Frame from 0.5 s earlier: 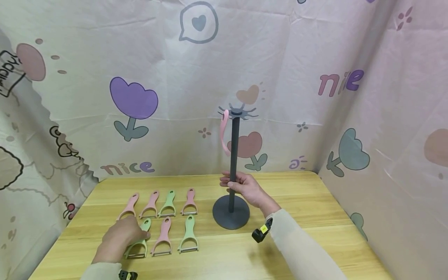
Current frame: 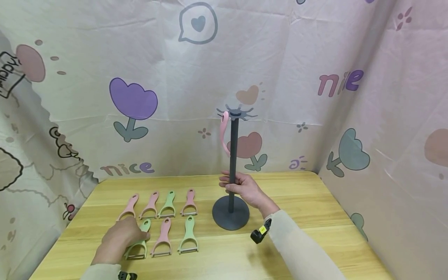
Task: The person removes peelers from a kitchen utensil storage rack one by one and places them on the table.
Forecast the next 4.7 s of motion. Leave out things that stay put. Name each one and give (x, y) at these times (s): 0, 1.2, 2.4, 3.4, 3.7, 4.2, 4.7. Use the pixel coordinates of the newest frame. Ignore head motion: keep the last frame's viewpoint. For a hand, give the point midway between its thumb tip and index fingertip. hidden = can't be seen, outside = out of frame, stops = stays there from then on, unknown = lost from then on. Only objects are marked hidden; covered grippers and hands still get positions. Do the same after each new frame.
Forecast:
left hand: (136, 234) (138, 221) (184, 159) (221, 135) stops

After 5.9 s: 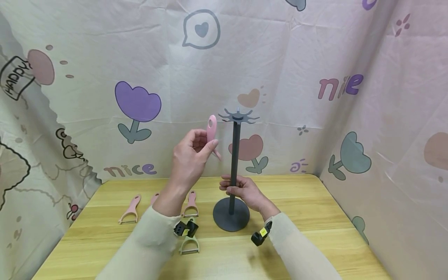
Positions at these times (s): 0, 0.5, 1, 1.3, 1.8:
pink peeler: (212, 136) (204, 143) (194, 152) (182, 160) hidden
left hand: (209, 139) (199, 146) (189, 155) (177, 163) unknown

